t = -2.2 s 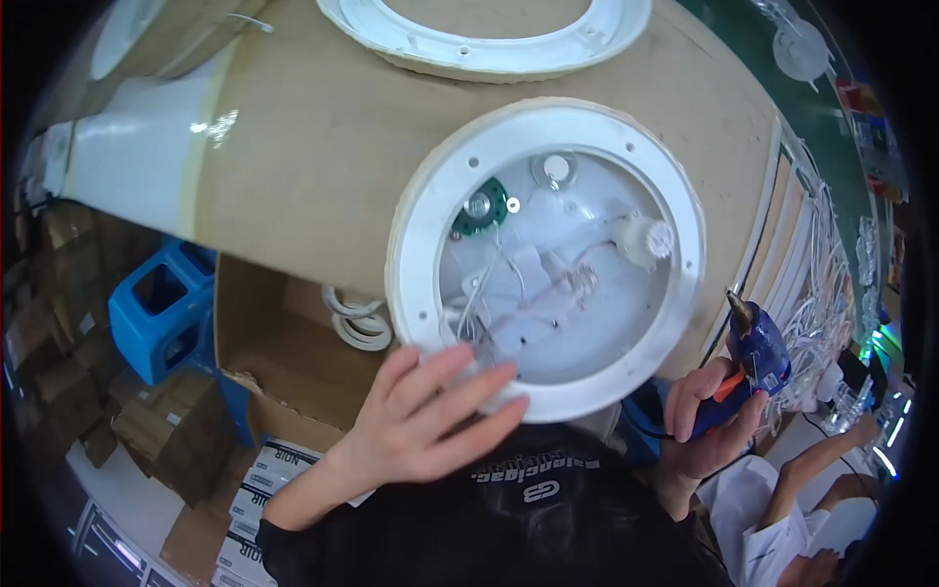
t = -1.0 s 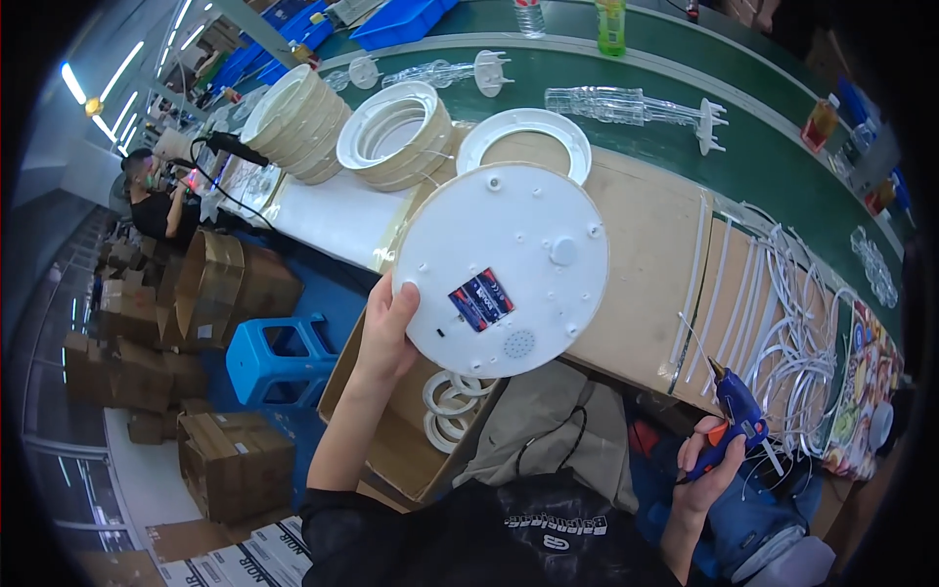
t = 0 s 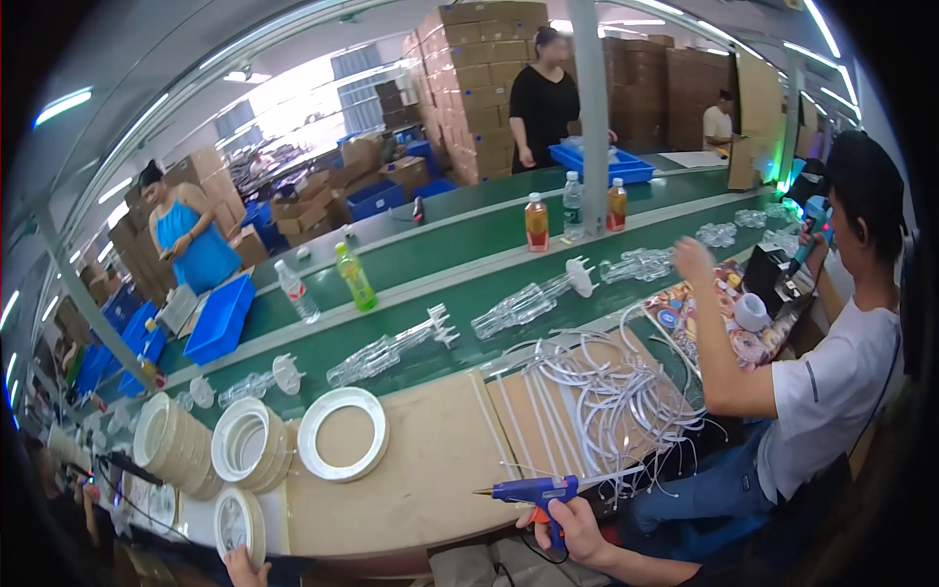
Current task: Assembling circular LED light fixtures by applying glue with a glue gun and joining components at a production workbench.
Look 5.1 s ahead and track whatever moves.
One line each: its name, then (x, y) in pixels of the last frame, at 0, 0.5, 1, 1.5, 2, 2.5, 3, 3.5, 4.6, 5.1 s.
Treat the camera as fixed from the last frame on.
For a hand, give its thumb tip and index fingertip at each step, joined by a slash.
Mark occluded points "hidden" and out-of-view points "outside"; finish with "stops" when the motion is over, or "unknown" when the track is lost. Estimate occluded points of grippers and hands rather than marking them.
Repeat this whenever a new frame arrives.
blue hot glue gun: (537, 492) (535, 486) (512, 504) (530, 492) (540, 466) (473, 413) (472, 404) stops
white plastic ring housing: (343, 434) (343, 434) (343, 434) (336, 436) (419, 474) (396, 478) (404, 477) stops
left hand: (267, 569)/(243, 547) (243, 559)/(235, 547) (283, 546)/(258, 519) (357, 483)/(349, 472) (412, 532)/(410, 523) (381, 536)/(376, 527) stops
right hand: (551, 500)/(525, 517) (555, 491)/(531, 518) (528, 511)/(503, 533) (544, 503)/(522, 521) (556, 477)/(532, 493) (483, 415)/(472, 425) (567, 389)/(570, 374) (632, 356)/(642, 346) (635, 335)/(643, 343) (629, 346)/(634, 366)

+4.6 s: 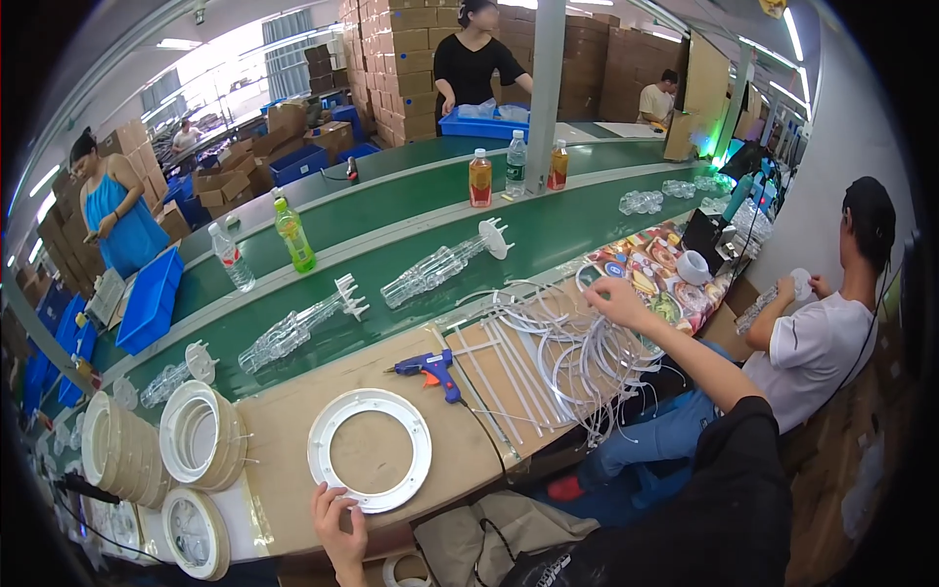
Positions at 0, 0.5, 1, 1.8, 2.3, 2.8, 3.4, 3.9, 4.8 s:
white LED strip with wire lead: hidden hidden hidden (602, 275) (639, 253) (648, 233) (662, 197) (662, 167) (483, 307)
left hand: (357, 512)/(354, 507) (356, 512)/(355, 508) (354, 513)/(353, 509) (353, 512)/(353, 509) (351, 512)/(351, 508) (352, 507)/(352, 503) (352, 507)/(353, 504) (350, 500)/(349, 496) (476, 468)/(475, 403)
right hand: (590, 285)/(597, 294) (584, 297)/(588, 316) (597, 292)/(600, 302) (628, 324)/(635, 318) (667, 238)/(669, 237) (646, 209)/(642, 201) (651, 138)/(650, 128) (655, 119)/(651, 111) (552, 228)/(543, 206)

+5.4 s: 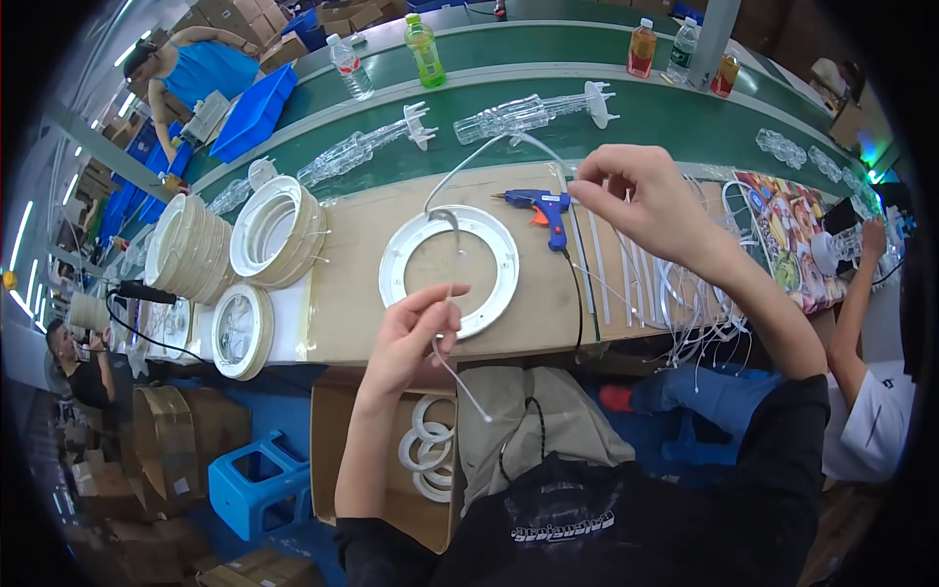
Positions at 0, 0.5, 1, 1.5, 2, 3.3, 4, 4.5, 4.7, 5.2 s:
white LED strip with wire lead: (431, 204) (451, 222) (443, 258) (442, 260) (449, 264) (428, 356) (495, 227) (472, 232) stops
left hand: (446, 305)/(465, 288) (366, 323)/(357, 295) (395, 344)/(391, 320) (386, 346)/(385, 327) (408, 338)/(397, 316) (451, 237)/(460, 223) (396, 331)/(396, 304) (421, 342)/(425, 330) (442, 357)/(447, 338) (453, 360)/(458, 334)
right hand: (579, 185)/(587, 185) (514, 223)/(506, 205) (503, 301)/(490, 280) (505, 324)/(487, 300) (483, 359)/(465, 330) (535, 348)/(520, 337) (560, 302)/(546, 284) (545, 309)/(540, 293) (529, 306)/(526, 290) (537, 302)/(531, 284)

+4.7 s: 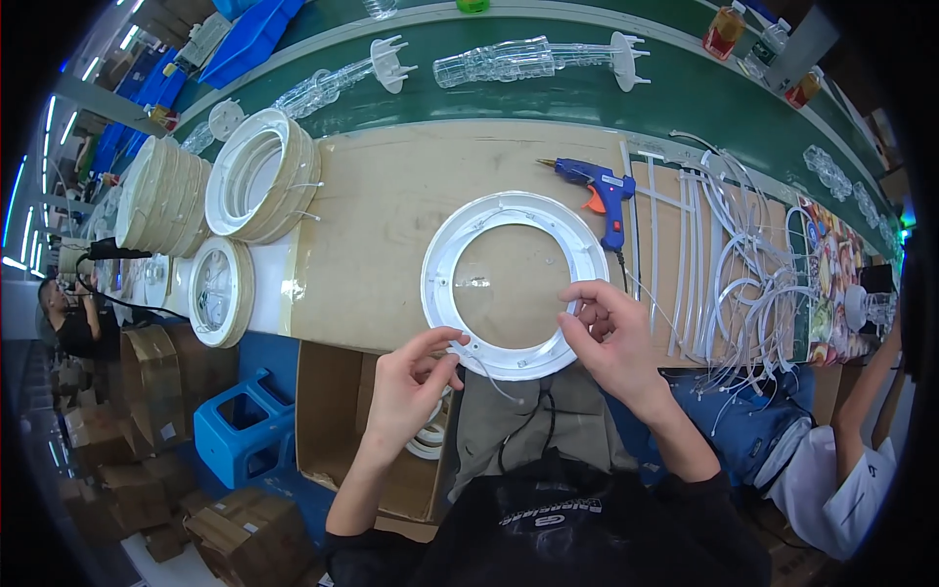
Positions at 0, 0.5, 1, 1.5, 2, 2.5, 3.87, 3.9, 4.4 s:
left hand: (450, 359)/(458, 335) (463, 363)/(472, 332) (460, 363)/(469, 327) (457, 363)/(464, 323) (467, 365)/(474, 331) (475, 355)/(476, 330) (462, 338)/(455, 248) (462, 337)/(456, 247) (477, 353)/(458, 266)
right hand: (566, 318)/(565, 297) (577, 315)/(573, 292) (579, 316)/(575, 294) (570, 312)/(566, 293) (566, 312)/(560, 292) (564, 309)/(557, 289) (591, 306)/(585, 285) (591, 305)/(586, 285) (606, 312)/(599, 267)

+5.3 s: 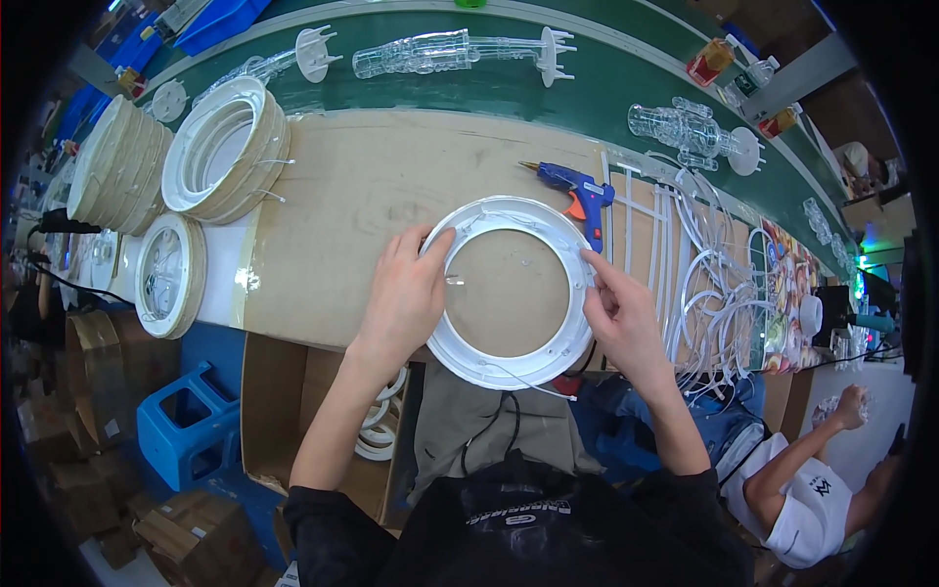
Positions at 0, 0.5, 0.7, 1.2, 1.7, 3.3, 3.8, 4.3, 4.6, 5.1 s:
left hand: (438, 267)/(451, 232) (423, 270)/(450, 231) (422, 270)/(450, 231) (427, 269)/(451, 237) (429, 271)/(452, 239) (428, 272)/(452, 237) (429, 271)/(451, 237) (450, 291)/(451, 237) (445, 336)/(448, 238) (438, 342)/(452, 235)
right hand: (592, 294)/(586, 254) (597, 285)/(591, 246) (602, 297)/(591, 260) (609, 293)/(600, 263) (595, 285)/(592, 258) (555, 306)/(576, 283) (566, 318)/(580, 287) (562, 330)/(543, 261) (558, 331)/(536, 267) (561, 343)/(532, 278)

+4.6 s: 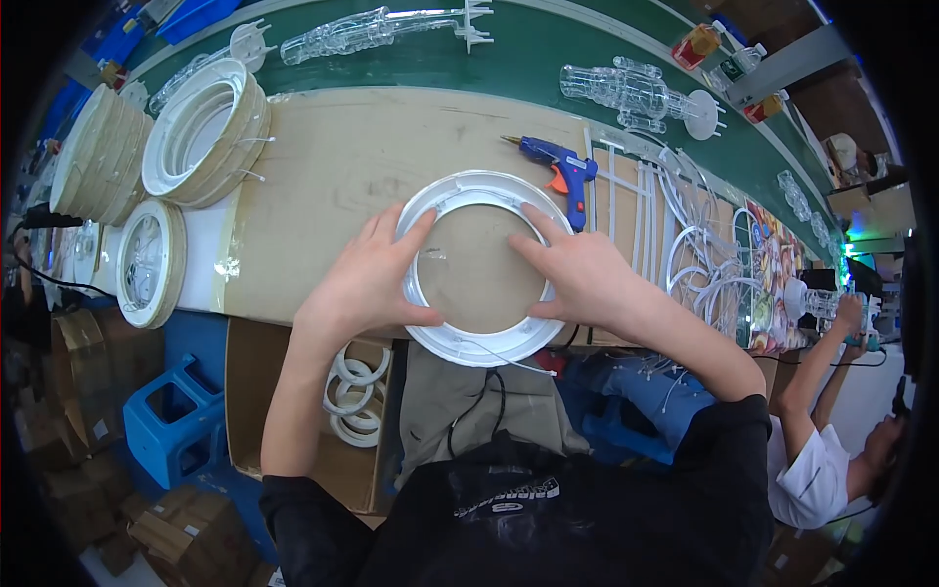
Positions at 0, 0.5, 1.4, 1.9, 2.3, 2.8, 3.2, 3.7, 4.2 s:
blue hot glue gun: (562, 160) (562, 160) (562, 160) (565, 160) (580, 147) (609, 196) (515, 222) stops
left hand: (429, 311)/(430, 212) (421, 318)/(434, 209) (424, 306)/(434, 208) (406, 205)/(395, 147) (435, 104)/(430, 106) (435, 107)/(435, 107) (423, 102)/(419, 106) (436, 109)/(434, 112) (434, 109)/(433, 111)
right hand: (543, 306)/(520, 241) (547, 317)/(516, 252) (548, 296)/(531, 238) (573, 203)/(595, 206) (601, 186)/(592, 195) (619, 241)/(599, 213) (519, 256)/(519, 241) (513, 248)/(515, 231) (519, 251)/(519, 233)

